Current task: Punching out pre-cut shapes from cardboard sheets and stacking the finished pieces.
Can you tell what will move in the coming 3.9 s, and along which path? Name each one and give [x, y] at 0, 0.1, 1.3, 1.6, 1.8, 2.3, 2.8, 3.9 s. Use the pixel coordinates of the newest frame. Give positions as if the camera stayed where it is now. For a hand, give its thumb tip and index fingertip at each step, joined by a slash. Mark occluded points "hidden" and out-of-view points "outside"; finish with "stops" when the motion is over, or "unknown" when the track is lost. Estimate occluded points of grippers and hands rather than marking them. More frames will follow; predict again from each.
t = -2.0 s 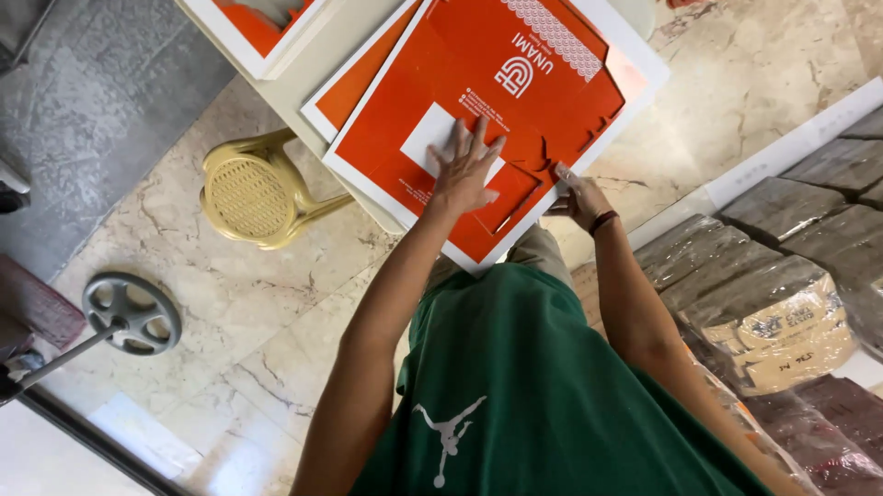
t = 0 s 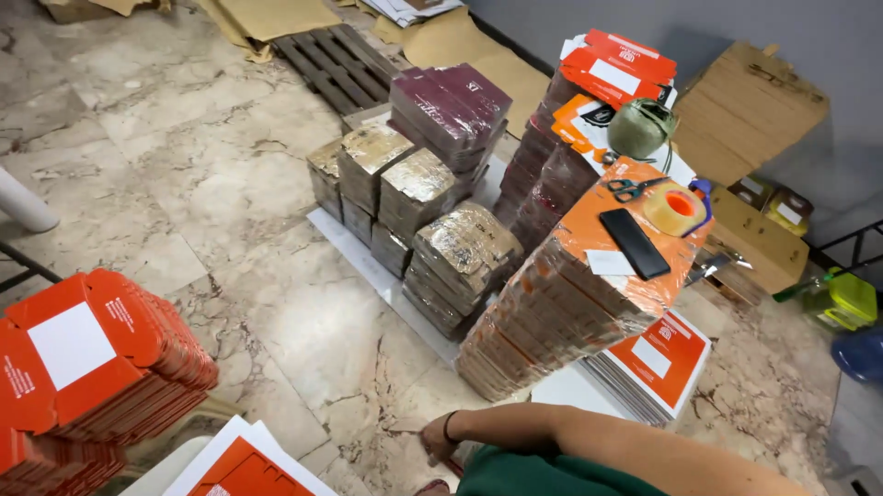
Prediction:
red die-cut cardboard sheet with white border: hidden [247, 477] outside outside outside outside outside outside
right hand: [460, 427]/[465, 422] [459, 430]/[462, 424] [285, 434]/[293, 483] [292, 474]/[300, 461] [269, 482]/[282, 468] [261, 494]/[273, 450] [246, 472]/[274, 462] outside

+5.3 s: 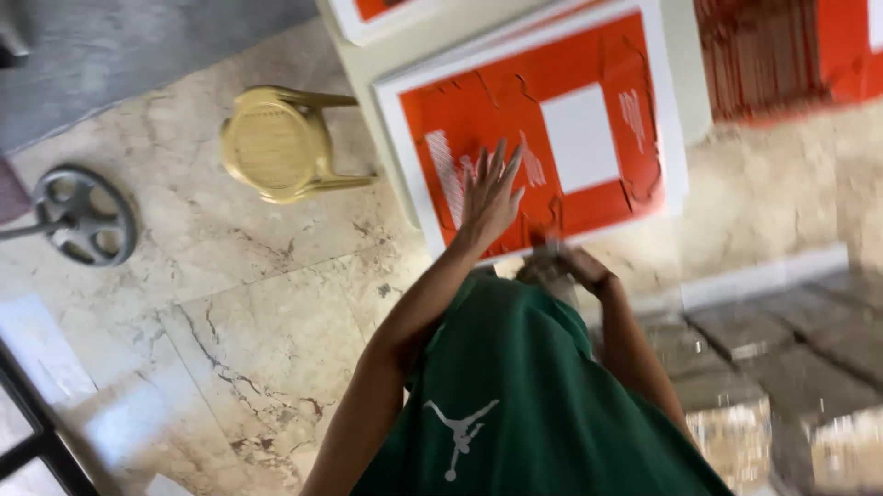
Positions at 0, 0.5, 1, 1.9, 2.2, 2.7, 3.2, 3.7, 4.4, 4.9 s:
red die-cut cardboard sheet with white border: [524, 138] [525, 137] [544, 138] [521, 136] [520, 147] outside outside outside outside outside
red UNAMI box blank: hidden hidden hidden [510, 150] [512, 160] [529, 178] [529, 178] [529, 178] [516, 173] [494, 170]
left hand: [523, 189]/[521, 146] [458, 223]/[420, 215] [443, 221]/[418, 229] [420, 211]/[388, 205] [431, 230]/[402, 224] [360, 72]/[320, 68] outside [391, 35]/outside [421, 129]/[374, 104] [443, 178]/[401, 160]

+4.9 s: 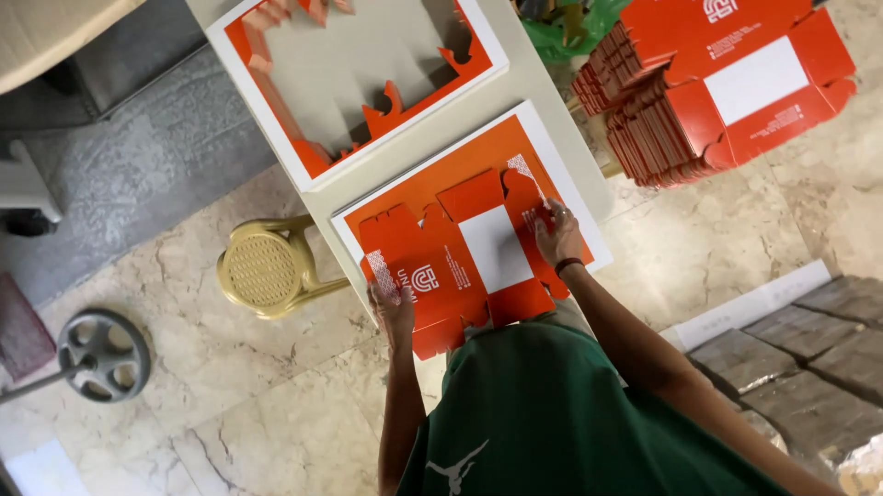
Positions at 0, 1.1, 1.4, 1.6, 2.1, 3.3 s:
red UNAMI box blank: [462, 262] [451, 271] [444, 274] [434, 279] [426, 265] [699, 72]
left hand: [406, 287]/[369, 278] [416, 301]/[384, 288] [403, 291]/[369, 280] [376, 289]/[355, 281] [354, 303]/[340, 279] outside
right hand: [537, 221]/[549, 200] [543, 238]/[557, 219] [534, 236]/[547, 227] [518, 238]/[530, 238] [521, 235]/[517, 245] [828, 127]/[824, 133]

